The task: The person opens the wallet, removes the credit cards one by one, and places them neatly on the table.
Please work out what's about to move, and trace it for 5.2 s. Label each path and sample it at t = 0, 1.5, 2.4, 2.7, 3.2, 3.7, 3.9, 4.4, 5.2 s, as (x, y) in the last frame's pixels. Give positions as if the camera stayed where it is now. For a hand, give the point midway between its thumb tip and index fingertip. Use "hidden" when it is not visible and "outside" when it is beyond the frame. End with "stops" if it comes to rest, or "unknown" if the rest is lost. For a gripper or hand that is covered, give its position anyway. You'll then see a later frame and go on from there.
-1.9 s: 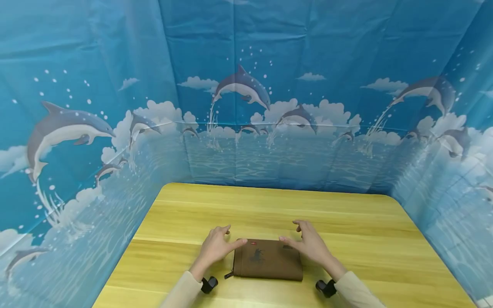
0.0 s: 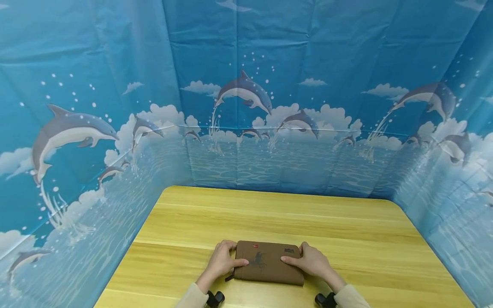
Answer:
brown zippered wallet: (269, 262) (266, 250) stops
left hand: (252, 255) (248, 241) (245, 248) (244, 261) (241, 268) (239, 267) (239, 266) (238, 264) (236, 259)
right hand: (299, 257) (296, 244) (293, 245) (294, 246) (294, 247) stops

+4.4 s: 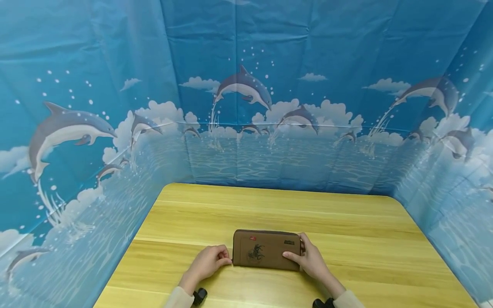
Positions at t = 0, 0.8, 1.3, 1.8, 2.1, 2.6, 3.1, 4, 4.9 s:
left hand: (238, 261) (236, 256) (234, 263) (233, 264) (233, 263) (234, 259) (234, 255) (238, 232) (251, 230)

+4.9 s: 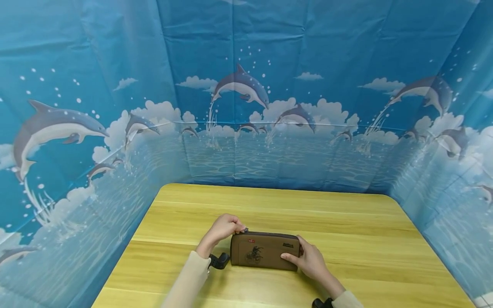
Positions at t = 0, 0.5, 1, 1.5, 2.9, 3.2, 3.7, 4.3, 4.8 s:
left hand: (249, 229) (265, 230) (275, 229) (280, 230) (265, 223) (258, 222) (250, 242) (252, 253) (251, 256)

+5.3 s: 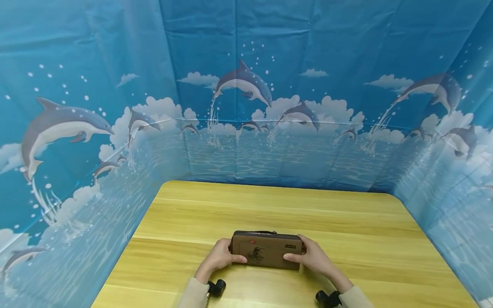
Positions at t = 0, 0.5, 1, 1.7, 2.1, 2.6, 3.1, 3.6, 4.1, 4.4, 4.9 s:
right hand: (295, 245) (281, 237) (274, 234) (278, 230) (283, 231) (286, 229) (288, 229) (292, 230) (299, 231) (302, 232) (308, 234)

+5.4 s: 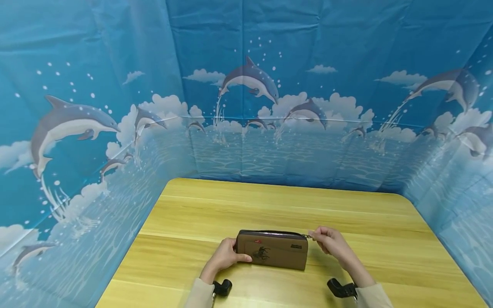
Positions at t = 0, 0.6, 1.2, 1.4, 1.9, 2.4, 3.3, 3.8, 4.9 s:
right hand: (319, 237) (321, 245) (320, 251) (320, 256) (320, 260) (320, 263) (318, 271) (319, 272) (322, 273)

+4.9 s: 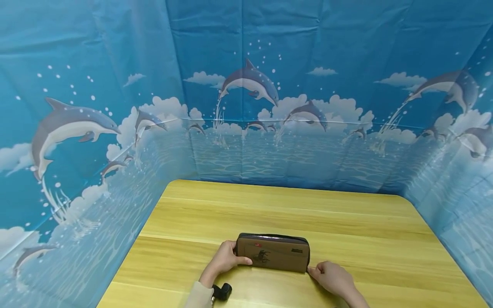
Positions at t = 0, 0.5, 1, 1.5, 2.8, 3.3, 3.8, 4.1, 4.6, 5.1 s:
left hand: (259, 259) (258, 259) (258, 258) (258, 259) (258, 259) (253, 233) (255, 234) (255, 235) (255, 238) (253, 241)
right hand: (323, 275) (323, 275) (323, 275) (321, 238) (302, 240) (302, 241) (302, 241) (302, 242) (303, 242) (304, 246)

